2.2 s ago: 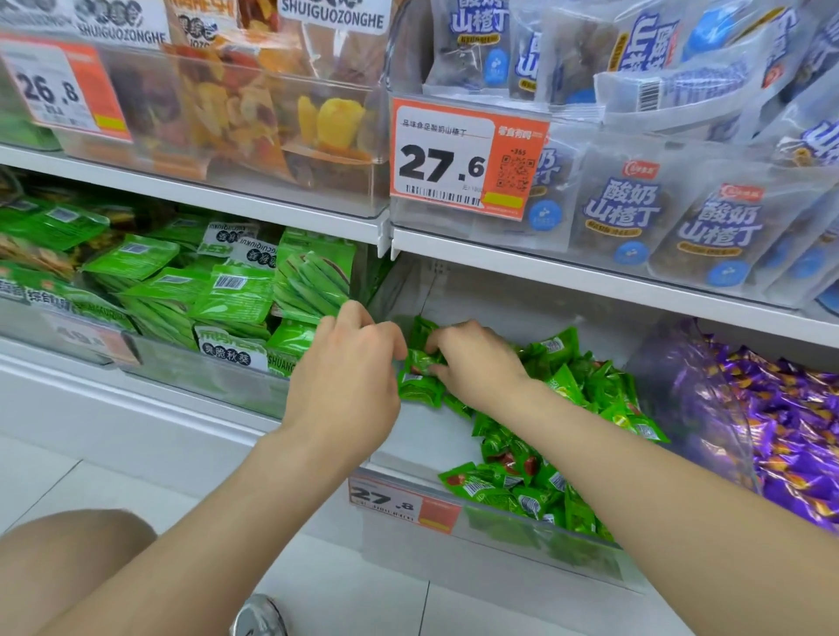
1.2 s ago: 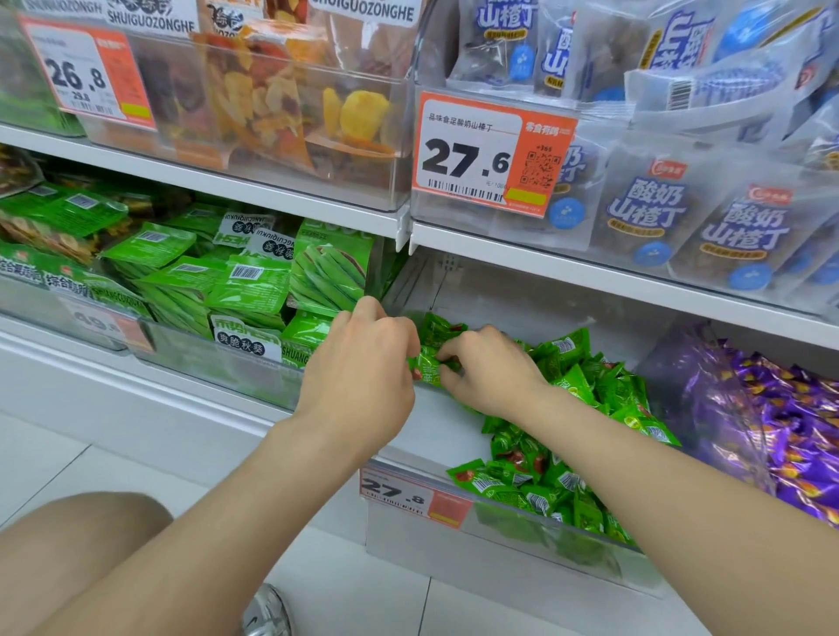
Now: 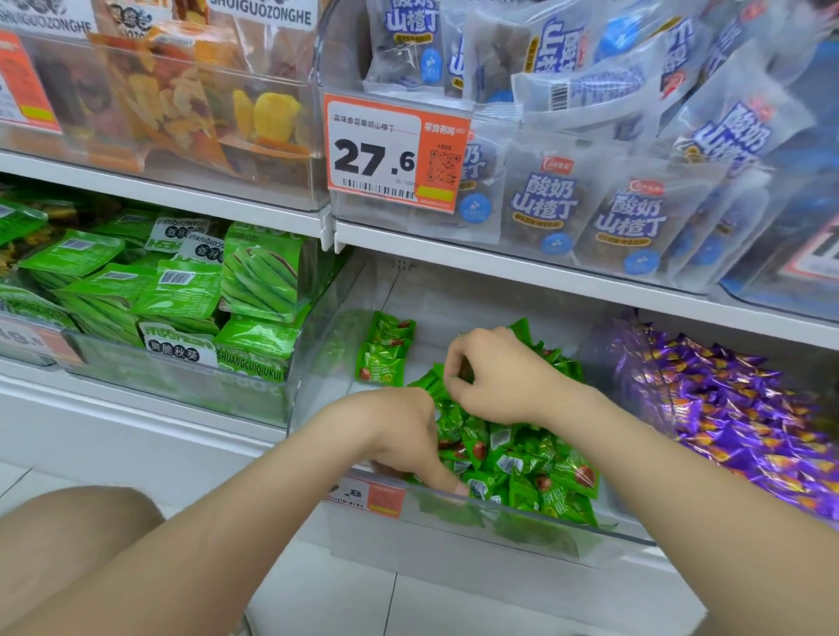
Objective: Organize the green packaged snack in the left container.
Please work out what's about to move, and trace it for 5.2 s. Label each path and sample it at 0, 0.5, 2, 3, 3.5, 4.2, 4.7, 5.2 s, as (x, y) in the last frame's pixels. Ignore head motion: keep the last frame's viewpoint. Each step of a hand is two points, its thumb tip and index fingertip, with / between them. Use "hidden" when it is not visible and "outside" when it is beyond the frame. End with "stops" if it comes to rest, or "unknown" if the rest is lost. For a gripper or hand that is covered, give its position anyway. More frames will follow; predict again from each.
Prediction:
small green snack packet: hidden (468, 372) (370, 380) (366, 411) (365, 404) (366, 384) (363, 397) (364, 387)
small green snack packet: hidden hidden (352, 343) (371, 369) stops
left hand: (466, 488)/(430, 459) (436, 416)/(423, 402) (365, 292)/(326, 324) (325, 343)/(337, 321) (323, 343)/(338, 322) (325, 342)/(338, 327) stops
right hand: (455, 379)/(456, 386) (470, 339)/(457, 346) (378, 336)/(375, 338) (374, 379)/(379, 359) (392, 411)/(382, 401) (374, 385)/(395, 396) (374, 374)/(388, 385) (362, 392)/(375, 368)

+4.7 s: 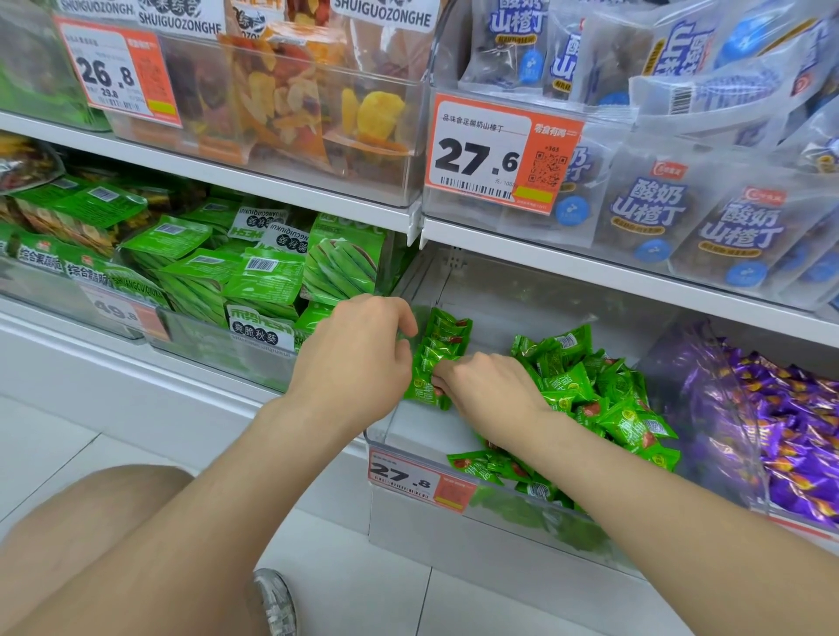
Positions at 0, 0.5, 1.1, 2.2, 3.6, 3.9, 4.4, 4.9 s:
small green snack packet: (426, 391) (426, 381) (431, 383) hidden (444, 373) hidden hidden hidden
small green snack packet: hidden hidden hidden hidden (540, 394) (579, 344) (464, 400) (420, 391)
small green snack packet: hidden hidden hidden hidden hidden (476, 364) (408, 329) (414, 323)
left hand: (400, 334)/(414, 325) (400, 332)/(415, 324) (413, 333)/(430, 318) (463, 398)/(473, 387) (483, 473)/(491, 450) (509, 409)/(517, 352) (427, 350)/(417, 316) (430, 338)/(415, 312)
right hand: (437, 369)/(449, 381) (423, 386)/(436, 363) (424, 379)/(435, 364) (496, 423)/(491, 410) (535, 400)/(549, 390) (578, 342)/(578, 327) (462, 409)/(468, 380) (418, 402)/(439, 393)

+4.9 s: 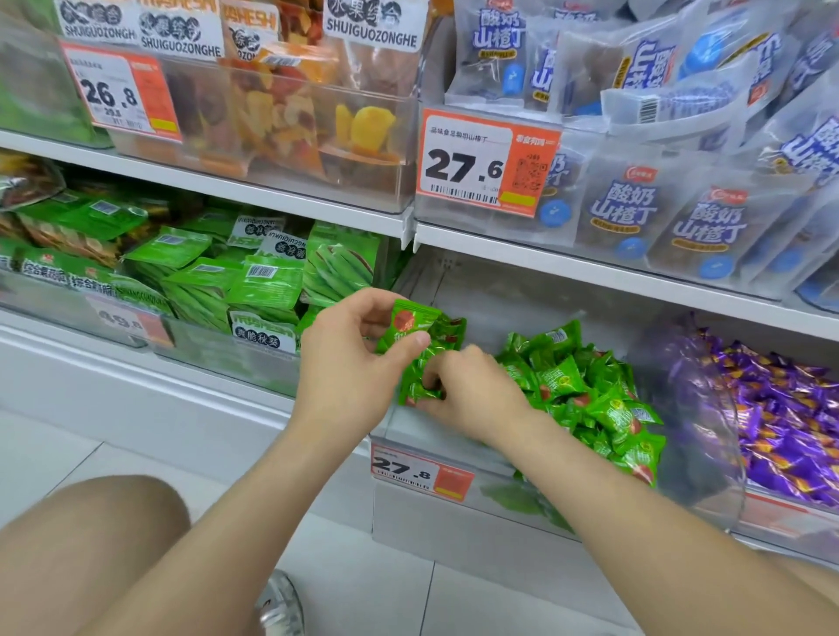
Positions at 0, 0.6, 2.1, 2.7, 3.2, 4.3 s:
small green snack packet: (410, 323) (412, 310) (419, 404) (415, 401) (411, 399) hidden
small green snack packet: hidden hidden hidden (552, 374) (593, 371) (433, 425)
left hand: (425, 336)/(411, 312) (431, 326)/(409, 309) (386, 356)/(390, 337) (465, 397)/(479, 394) (503, 378)/(498, 360) (417, 355)/(424, 333)
right hand: (416, 398)/(437, 389) (452, 349)/(445, 350) (424, 406)/(426, 389) (551, 382)/(556, 361) (591, 373)/(582, 349) (448, 429)/(441, 415)

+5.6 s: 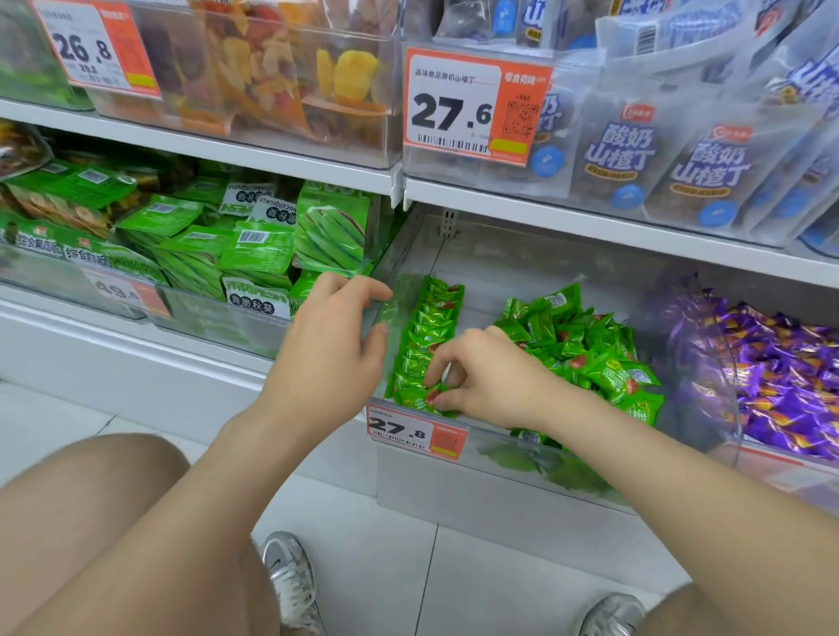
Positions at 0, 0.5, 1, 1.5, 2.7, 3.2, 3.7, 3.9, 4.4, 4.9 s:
small green snack packet: hidden hidden (490, 393) (502, 398) (412, 395) hidden hidden hidden (425, 406) (425, 406)
small green snack packet: hidden hidden hidden hidden hidden (488, 396) (516, 356) (509, 350) (501, 296) (480, 299)
left hand: (381, 323)/(389, 292) (381, 327)/(392, 298) (445, 351)/(468, 350) (466, 371)/(504, 363) (387, 332)/(413, 327) (462, 384)/(481, 385) (494, 357)/(495, 341) (495, 348)/(501, 334) (471, 362)/(448, 353) (467, 361)/(449, 335)
right hand: (432, 403)/(428, 387) (429, 384)/(430, 367) (540, 440)/(496, 427) (510, 413)/(491, 391) (438, 415)/(419, 407) (529, 447)/(498, 422) (528, 347)/(520, 338) (515, 348)/(515, 330) (506, 299)/(505, 288) (505, 303)/(496, 284)

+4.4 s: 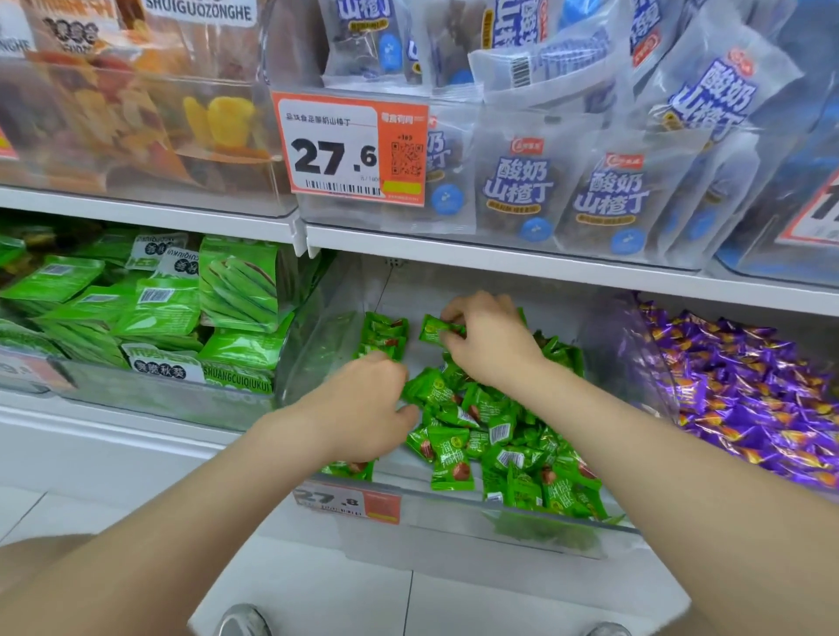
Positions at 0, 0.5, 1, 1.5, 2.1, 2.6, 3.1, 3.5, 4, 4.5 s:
small green snack packet: (440, 330) (423, 333) stops
small green snack packet: hidden hidden hidden hidden (421, 380) (396, 370) (403, 362) (408, 355) (415, 348) (427, 350)
small green snack packet: hidden hidden hidden hidden (494, 416) (439, 365) (416, 336) (409, 333) hidden hidden
left hand: (410, 408)/(387, 399) (410, 404)/(390, 377) (415, 422)/(424, 410) (466, 460)/(472, 415) (414, 389)/(438, 360) (416, 397)/(408, 351) (409, 419)/(394, 395) (405, 411)/(392, 390) (405, 365)/(410, 338) (389, 349)/(396, 347)
right hand: (446, 332)/(446, 320) (450, 334)/(440, 315) (464, 333)/(464, 307) (512, 372)/(482, 365) (470, 448)/(469, 441) (450, 360)/(448, 351) (441, 346)/(428, 334) (424, 357)/(421, 346) (424, 350)/(419, 350) (439, 357)/(441, 339)

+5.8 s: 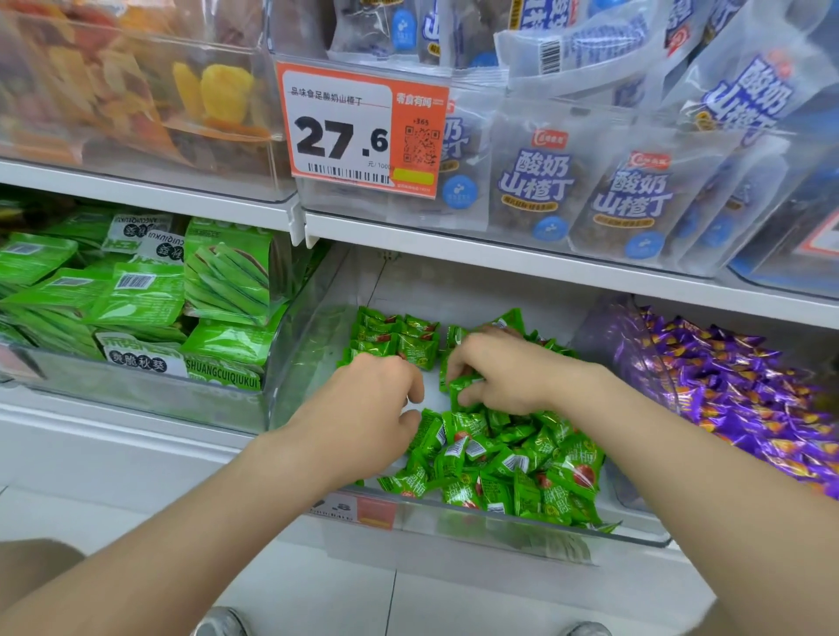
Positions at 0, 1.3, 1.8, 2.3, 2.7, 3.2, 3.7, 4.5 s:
small green snack packet: (459, 386) (407, 359) (412, 362) (412, 362) (412, 362) hidden hidden hidden
small green snack packet: hidden hidden hidden hidden (463, 374) (476, 384) (423, 376) (412, 381)
left hand: (413, 404)/(419, 392) (397, 427)/(375, 420) (420, 449)/(445, 409) (429, 434)/(450, 411) (431, 420)/(441, 398) (459, 368)/(464, 366) (388, 363)/(398, 359) (387, 412)/(377, 411)
right hand: (457, 400)/(447, 377) (426, 368)/(422, 357) (464, 369)/(460, 376) (483, 368)/(479, 378) (483, 366)/(481, 380) (461, 406)/(465, 371) (429, 373)/(432, 369) (414, 381)/(413, 370)

